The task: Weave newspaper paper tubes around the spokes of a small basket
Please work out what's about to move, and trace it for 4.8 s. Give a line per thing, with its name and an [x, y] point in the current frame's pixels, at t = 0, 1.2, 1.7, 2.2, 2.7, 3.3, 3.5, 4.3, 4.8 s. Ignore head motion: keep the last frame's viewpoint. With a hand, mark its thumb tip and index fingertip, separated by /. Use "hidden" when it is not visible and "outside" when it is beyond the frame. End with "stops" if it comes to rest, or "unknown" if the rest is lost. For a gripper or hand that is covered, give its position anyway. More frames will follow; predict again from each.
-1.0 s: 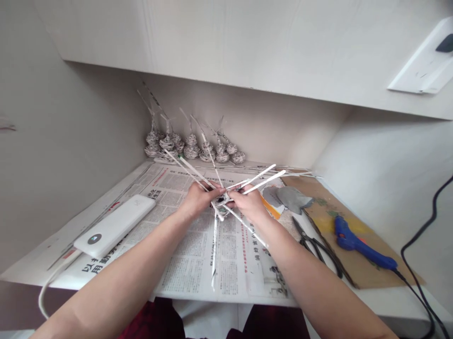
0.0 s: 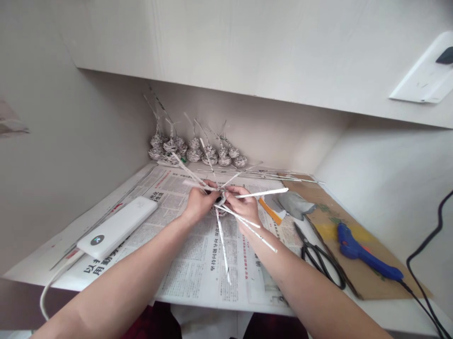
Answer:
small woven newspaper basket with spokes: [221, 203] [222, 206] [223, 207] [224, 207] [223, 207] [222, 208] [222, 210] stops
left hand: [223, 190]/[217, 191] [226, 191]/[220, 191] [226, 190]/[221, 190] [228, 191]/[221, 192] [226, 192]/[220, 192] [227, 191]/[223, 194] [227, 192]/[226, 193] [230, 193]/[226, 194] [229, 193]/[226, 190]
right hand: [224, 191]/[228, 189] [224, 194]/[227, 193] [227, 190]/[231, 191] [225, 191]/[232, 191] [224, 191]/[228, 193] [225, 191]/[228, 194] [226, 192]/[228, 196] [228, 192]/[229, 199] [228, 193]/[229, 200]

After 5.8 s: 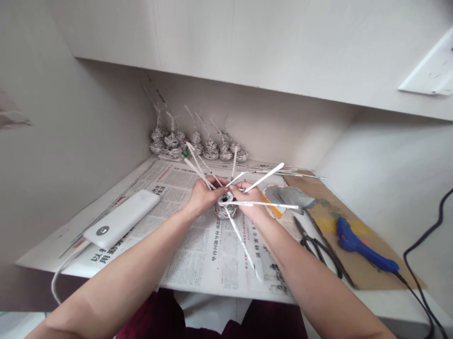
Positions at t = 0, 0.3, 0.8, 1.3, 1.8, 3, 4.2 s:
small woven newspaper basket with spokes: [226, 205] [226, 206] [227, 204] [227, 204] [226, 206] [224, 199] [218, 192]
left hand: [231, 188]/[229, 184] [229, 189]/[229, 186] [223, 189]/[230, 187] [225, 189]/[229, 186] [230, 187]/[226, 189] [226, 182]/[221, 184] [215, 175]/[209, 177]
right hand: [230, 185]/[231, 191] [232, 190]/[230, 191] [233, 189]/[233, 186] [232, 185]/[234, 184] [229, 187]/[231, 183] [230, 184]/[234, 182] [259, 210]/[256, 215]

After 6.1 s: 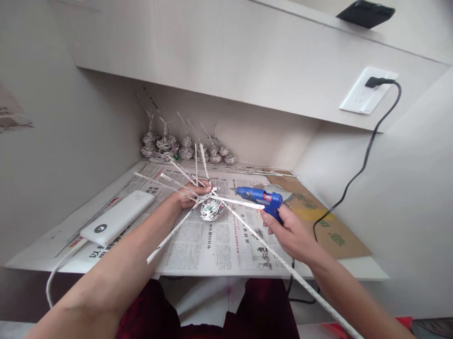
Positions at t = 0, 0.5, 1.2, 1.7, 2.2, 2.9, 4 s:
blue hot glue gun: [263, 200] [251, 200] [241, 205] [242, 206] [253, 208] [310, 213] [308, 216]
left hand: [213, 190]/[209, 189] [215, 192]/[213, 191] [215, 194]/[213, 194] [215, 194]/[213, 194] [213, 194]/[211, 194] [204, 185]/[204, 187] unknown
right hand: [265, 213]/[264, 217] [255, 215]/[249, 201] [248, 219]/[241, 212] [250, 221]/[247, 217] [267, 217]/[261, 206] [318, 218]/[315, 211] [212, 168]/[212, 168]

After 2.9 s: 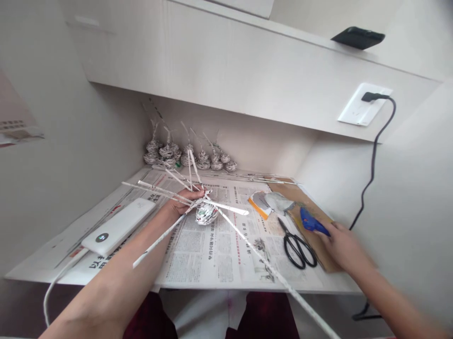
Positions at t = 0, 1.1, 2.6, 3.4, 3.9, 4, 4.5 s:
small woven newspaper basket with spokes: [206, 212] hidden [205, 203] [207, 202] [206, 193] [203, 193] [202, 189]
long rolled paper tube with greenish end: hidden hidden [297, 157] [292, 156] [273, 110] [268, 108] [255, 106]
right hand: [319, 228]/[317, 220] [214, 175]/[214, 175] [247, 178]/[241, 182] [228, 184]/[228, 184] [225, 164]/[224, 166] [219, 157]/[220, 154] [206, 148]/[207, 150]

